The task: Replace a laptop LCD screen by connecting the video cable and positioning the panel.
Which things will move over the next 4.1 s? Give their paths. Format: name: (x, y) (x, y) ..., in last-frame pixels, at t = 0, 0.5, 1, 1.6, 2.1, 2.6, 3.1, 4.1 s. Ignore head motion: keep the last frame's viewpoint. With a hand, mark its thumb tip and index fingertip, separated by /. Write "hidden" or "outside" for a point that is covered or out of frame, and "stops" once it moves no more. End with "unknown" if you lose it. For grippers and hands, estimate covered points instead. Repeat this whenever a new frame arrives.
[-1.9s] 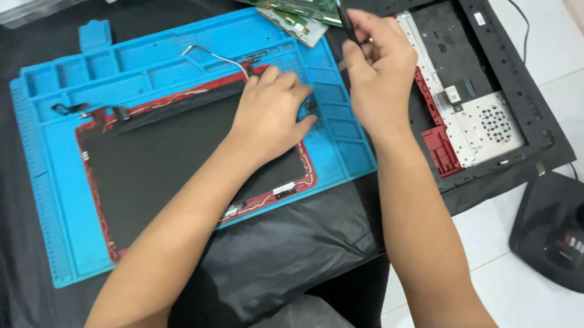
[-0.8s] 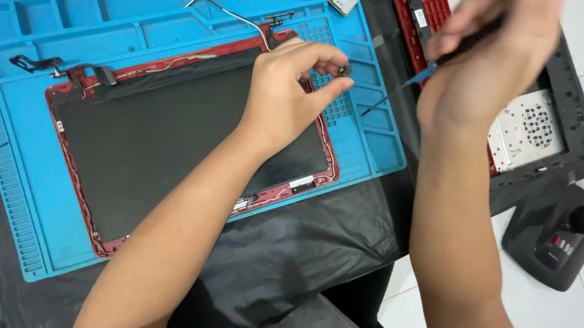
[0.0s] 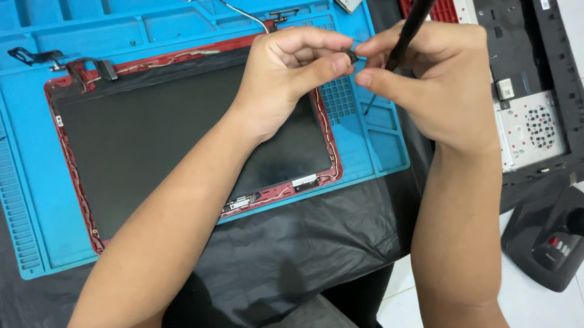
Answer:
black and blue screwdriver: (400, 49) (400, 50) (399, 51) (396, 46) (410, 37) (415, 34) (443, 41) (355, 157)
small magnet holding screws: (351, 56) (350, 53) (349, 52) (351, 56) (349, 66) (333, 87) hidden hidden
left hand: (340, 61)/(348, 44) (341, 62)/(350, 40) (338, 58)/(349, 33) (345, 68)/(353, 39) (347, 80)/(354, 56) (336, 97)/(339, 83) (374, 79)/(378, 55) (253, 97)/(250, 97)
right hand: (360, 76)/(368, 48) (359, 65)/(373, 52) (359, 64)/(373, 51) (363, 57)/(370, 53) (386, 39)/(385, 37) (378, 55)/(384, 50) (383, 61)/(392, 54) (318, 100)/(324, 84)

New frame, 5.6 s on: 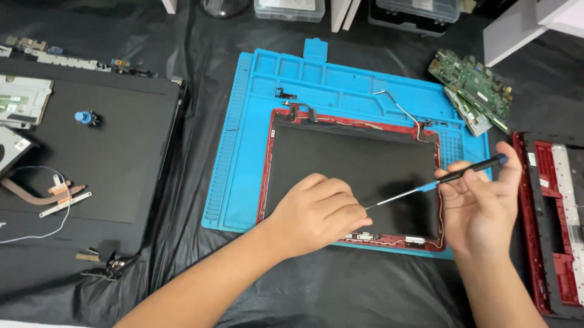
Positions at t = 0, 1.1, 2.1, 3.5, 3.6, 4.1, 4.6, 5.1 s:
black and blue screwdriver: (443, 180) (446, 179) (453, 172) (301, 72) (298, 72) (278, 79) (274, 84) (274, 84)
tiny screw: (367, 209) (361, 201) (366, 190) hidden hidden hidden hidden hidden
left hand: (366, 219)/(357, 215) (359, 208)/(350, 203) (357, 199)/(349, 194) (334, 176)/(320, 136) stops
right hand: (473, 172)/(498, 149) (475, 173)/(508, 151) (485, 172)/(524, 149) (310, 59)/(331, 10) (308, 60)/(328, 10) (291, 63)/(304, 12) (288, 60)/(295, 21) (289, 63)/(288, 27)

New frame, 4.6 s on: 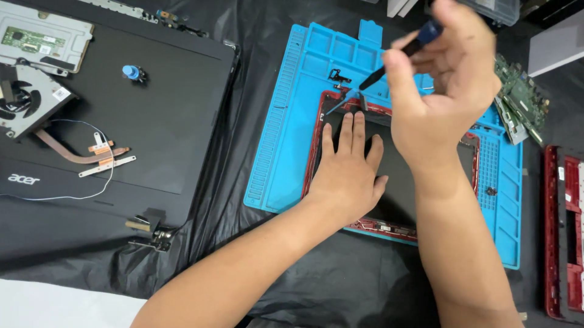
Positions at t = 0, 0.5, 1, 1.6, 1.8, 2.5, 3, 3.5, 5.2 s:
black and blue screwdriver: (374, 77) (376, 77) (370, 85) (371, 83) (376, 73) (377, 72) (367, 71) (346, 72) hidden
left hand: (383, 179)/(374, 135) (383, 179)/(375, 135) (383, 178)/(376, 134) (383, 179)/(376, 134) (383, 178)/(375, 135) (383, 180)/(375, 135) (379, 179)/(372, 135) (377, 180)/(369, 135) (361, 154)/(354, 109)
right hand: (397, 54)/(432, 12) (400, 57)/(421, 17) (394, 51)/(415, 24) (395, 52)/(413, 28) (406, 58)/(412, 38) (407, 61)/(406, 46) (395, 59)/(387, 41) (365, 64)/(363, 44) unknown

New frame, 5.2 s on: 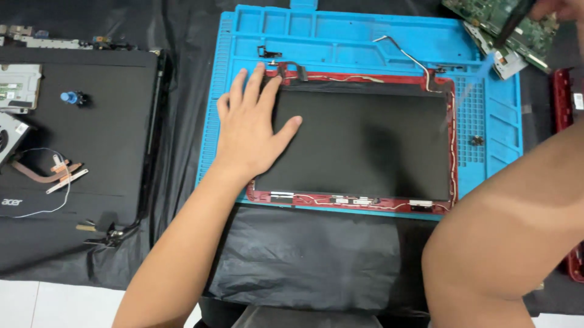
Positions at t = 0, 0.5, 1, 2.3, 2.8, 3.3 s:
red laptop case with black bezel: (570, 114) (570, 114) (570, 114) outside outside outside
left hand: (297, 122)/(275, 78) (301, 124)/(283, 84) (312, 121)/(273, 74) unknown

